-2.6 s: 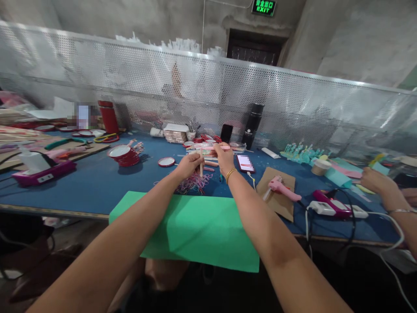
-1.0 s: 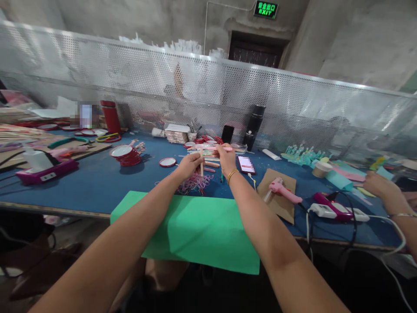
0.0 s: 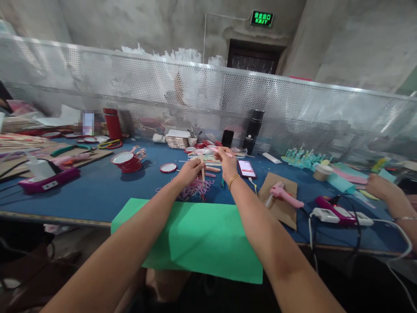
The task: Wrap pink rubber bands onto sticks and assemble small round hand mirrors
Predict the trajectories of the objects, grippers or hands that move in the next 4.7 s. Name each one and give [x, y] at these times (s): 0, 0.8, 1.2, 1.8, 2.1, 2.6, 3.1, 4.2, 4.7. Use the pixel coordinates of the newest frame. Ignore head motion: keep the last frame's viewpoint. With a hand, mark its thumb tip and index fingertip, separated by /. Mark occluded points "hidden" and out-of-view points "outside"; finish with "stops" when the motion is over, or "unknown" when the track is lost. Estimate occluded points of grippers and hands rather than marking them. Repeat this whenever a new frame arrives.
pink pen-like tool: [229, 154] [218, 155] [218, 154] [219, 158] [224, 153] [228, 153] [229, 154] [225, 162] [225, 162]
left hand: [208, 164]/[204, 170] [208, 167]/[205, 174] [208, 166]/[205, 173] [209, 166]/[207, 174] [210, 166]/[207, 172] [212, 173]/[206, 177] stops
right hand: [220, 147]/[217, 149] [203, 158]/[210, 153] [204, 157]/[210, 153] [204, 160]/[210, 156] [215, 150]/[218, 151] [217, 149]/[216, 150] [217, 152]/[217, 153] [216, 160]/[216, 163] [215, 159]/[216, 163]

